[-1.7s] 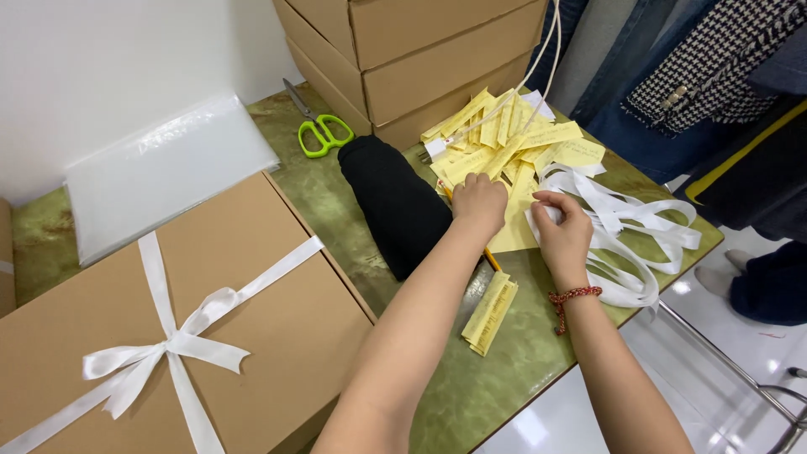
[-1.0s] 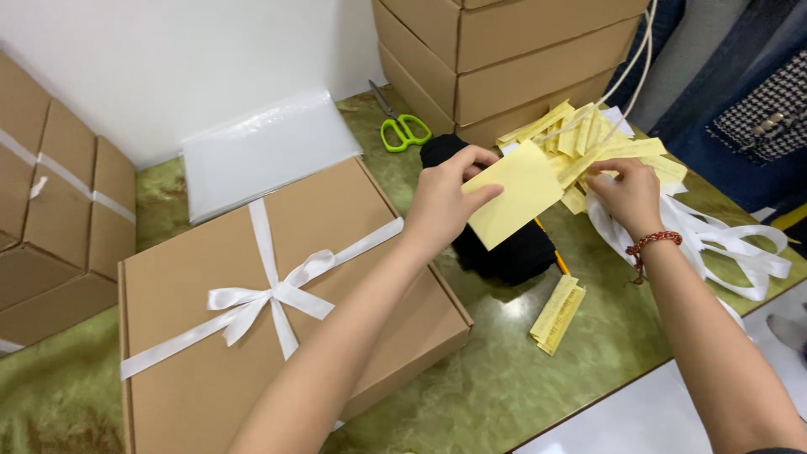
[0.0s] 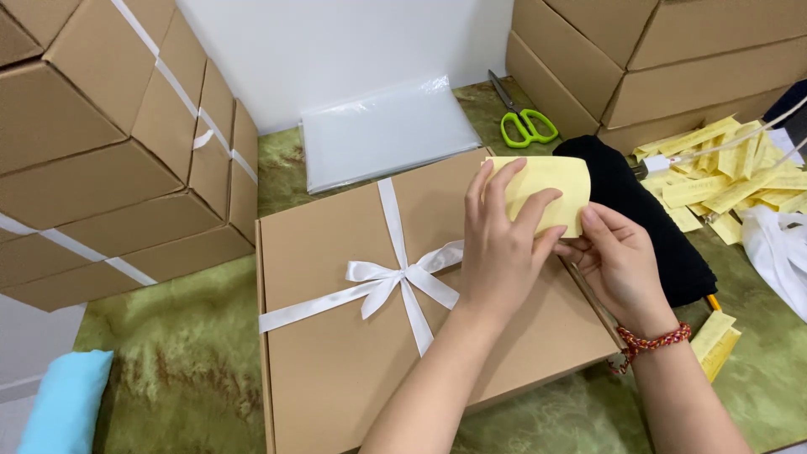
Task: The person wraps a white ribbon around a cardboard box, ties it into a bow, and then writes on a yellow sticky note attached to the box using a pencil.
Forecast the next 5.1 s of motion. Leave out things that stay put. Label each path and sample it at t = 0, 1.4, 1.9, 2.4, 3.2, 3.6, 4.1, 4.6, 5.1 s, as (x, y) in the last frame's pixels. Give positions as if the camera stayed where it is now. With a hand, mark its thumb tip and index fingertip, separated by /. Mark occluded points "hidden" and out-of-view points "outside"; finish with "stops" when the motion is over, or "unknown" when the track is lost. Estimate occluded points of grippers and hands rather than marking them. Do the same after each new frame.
yellow sticky note: hidden (579, 213) (603, 218) (608, 219) (581, 221) (582, 227) (471, 154) (452, 201) (446, 203)
yellow sticky note pad: (540, 195) (561, 210) (573, 204) (728, 181) (721, 226) stops
yellow pencil: (712, 301) (712, 301) (712, 301) (712, 301) (710, 292) (777, 175) (526, 144) (510, 111) (455, 93)
left hand: (558, 224)/(552, 194) (563, 238)/(569, 236) (579, 238)/(582, 246) (575, 232)/(588, 238) (570, 233)/(588, 238) (567, 236)/(589, 242) (462, 174)/(480, 166) (457, 227)/(444, 186) (442, 231)/(398, 177)
right hand: (584, 213)/(566, 207) (594, 210)/(588, 202) (614, 200)/(602, 196) (778, 171)/(774, 181) (725, 283)/(734, 291) (755, 221)/(753, 221) (524, 170)/(514, 177) (500, 143)/(497, 158) (445, 111)/(435, 130)

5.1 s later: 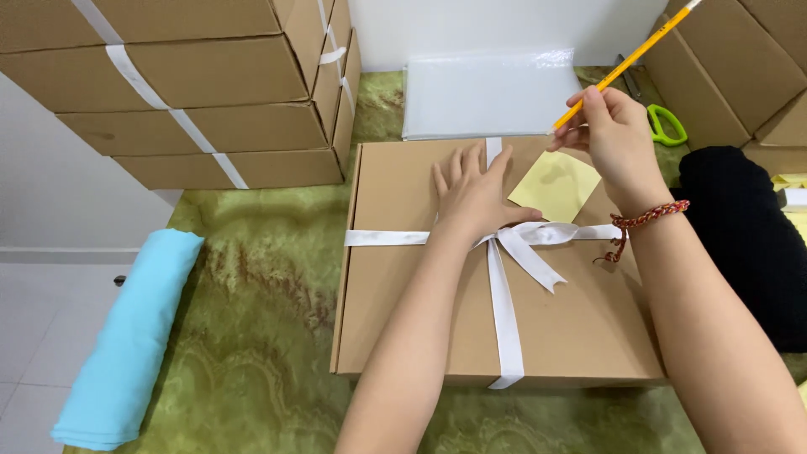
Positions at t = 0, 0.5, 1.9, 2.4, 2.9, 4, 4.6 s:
yellow sticky note: (555, 187) (559, 186) (543, 196) (521, 182) (521, 183) (531, 191) (533, 194)
yellow pencil: (625, 66) (642, 84) (588, 91) (559, 96) (563, 99) (568, 94) (582, 96)
left hand: (543, 216)/(507, 148) (530, 197)/(497, 140) (541, 195)/(496, 138) (529, 193)/(496, 140) stops
right hand: (593, 85)/(571, 105) (608, 110)/(594, 130) (527, 142)/(526, 143) (519, 151)/(522, 155) (521, 151)/(521, 154) (526, 150)/(527, 152) (530, 149)/(534, 151)

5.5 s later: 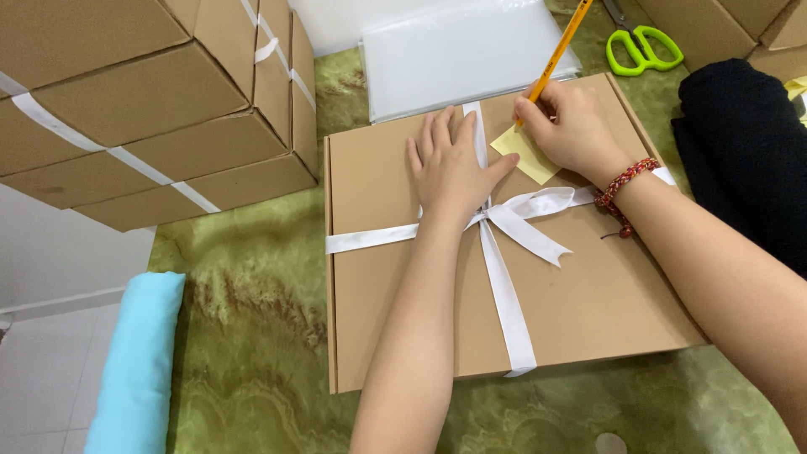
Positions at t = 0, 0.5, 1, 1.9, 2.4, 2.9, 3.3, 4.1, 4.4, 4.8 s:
yellow pencil: (562, 48) (563, 42) (573, 37) (577, 33) (578, 27) (586, 24) (585, 18) (605, 16) (598, 22) (595, 14)
right hand: (521, 102)/(518, 119) (515, 103)/(519, 110) (520, 103)/(528, 115) (525, 100)/(528, 108) (530, 99)/(532, 104) (529, 95)/(535, 102) (531, 91)/(538, 99) (538, 84)/(545, 97) (538, 88)/(546, 100) (541, 87)/(552, 104)

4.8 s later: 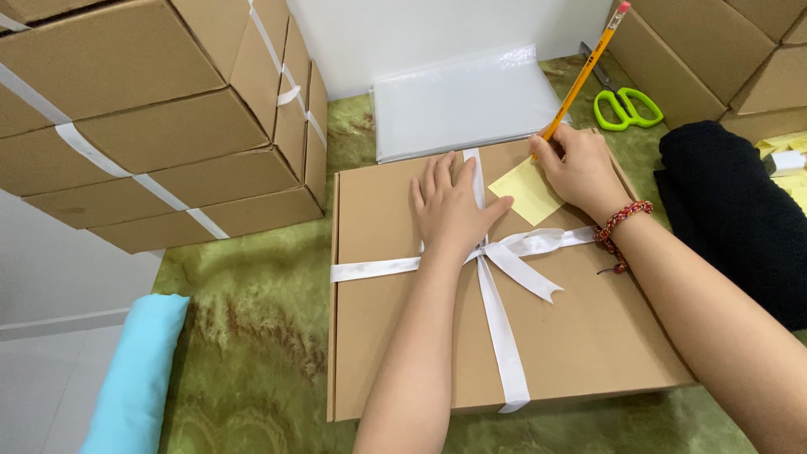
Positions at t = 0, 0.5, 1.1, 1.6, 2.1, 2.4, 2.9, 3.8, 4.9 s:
yellow sticky note: (530, 190) (531, 191) (532, 190) (533, 189) (534, 188) (535, 188) (533, 188) (510, 194) (523, 195)
yellow pencil: (581, 79) (587, 77) (593, 80) (599, 81) (602, 76) (600, 77) (596, 79) (546, 104) (579, 91)
right hand: (535, 138)/(545, 154) (538, 135)/(552, 151) (538, 132)/(546, 146) (542, 131)/(543, 139) (548, 130)/(549, 136) (548, 130)/(549, 135) (544, 131)/(545, 138) (507, 166)/(511, 173) (521, 150)/(524, 165)

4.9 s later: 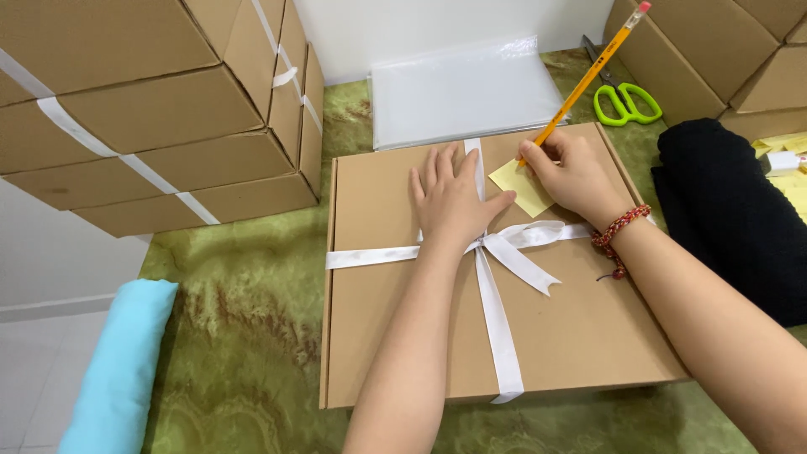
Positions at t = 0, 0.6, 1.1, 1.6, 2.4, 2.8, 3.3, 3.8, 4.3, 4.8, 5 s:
yellow sticky note: (523, 188) (521, 190) (521, 190) (523, 187) (524, 188) (525, 188) (525, 188) (528, 186) (539, 177) (529, 183) (529, 184)
yellow pencil: (584, 83) (565, 91) (568, 90) (580, 82) (577, 82) (580, 81) (577, 80) (587, 83) (672, 90) (593, 79) (594, 77)
right hand: (523, 142)/(525, 157) (515, 151)/(523, 162) (522, 149)/(525, 156) (526, 145)/(529, 154) (528, 144)/(532, 152) (530, 142)/(535, 150) (532, 142)/(540, 155) (532, 140)/(537, 151) (570, 114)/(560, 115) (537, 138)/(537, 146) (537, 137)/(539, 143)

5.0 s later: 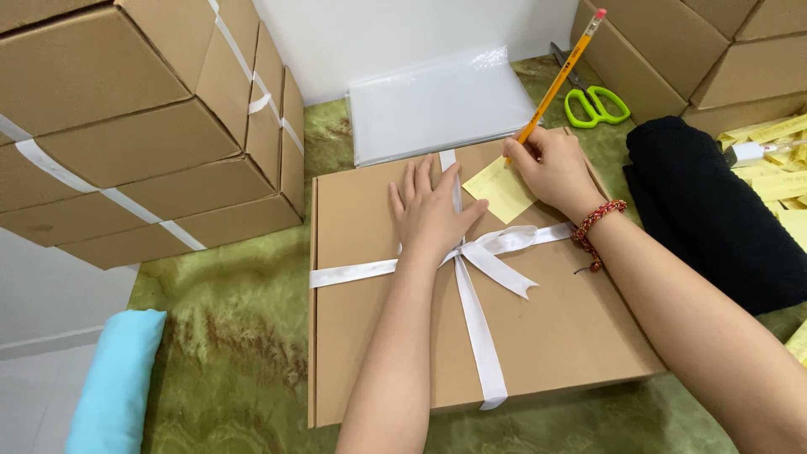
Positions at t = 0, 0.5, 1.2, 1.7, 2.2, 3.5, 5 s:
yellow pencil: (556, 83) (552, 80) (559, 80) (563, 80) (567, 81) (570, 81) (796, 256)
left hand: (485, 206)/(456, 166) (485, 207)/(455, 166) (484, 206)/(455, 166) (485, 207)/(455, 166) (485, 207)/(454, 167) (487, 207)/(457, 168) (482, 211)/(467, 185)
right hand: (509, 143)/(511, 149) (510, 143)/(519, 153) (513, 137)/(525, 150) (515, 137)/(524, 149) (517, 136)/(522, 143) (525, 132)/(529, 139) outside

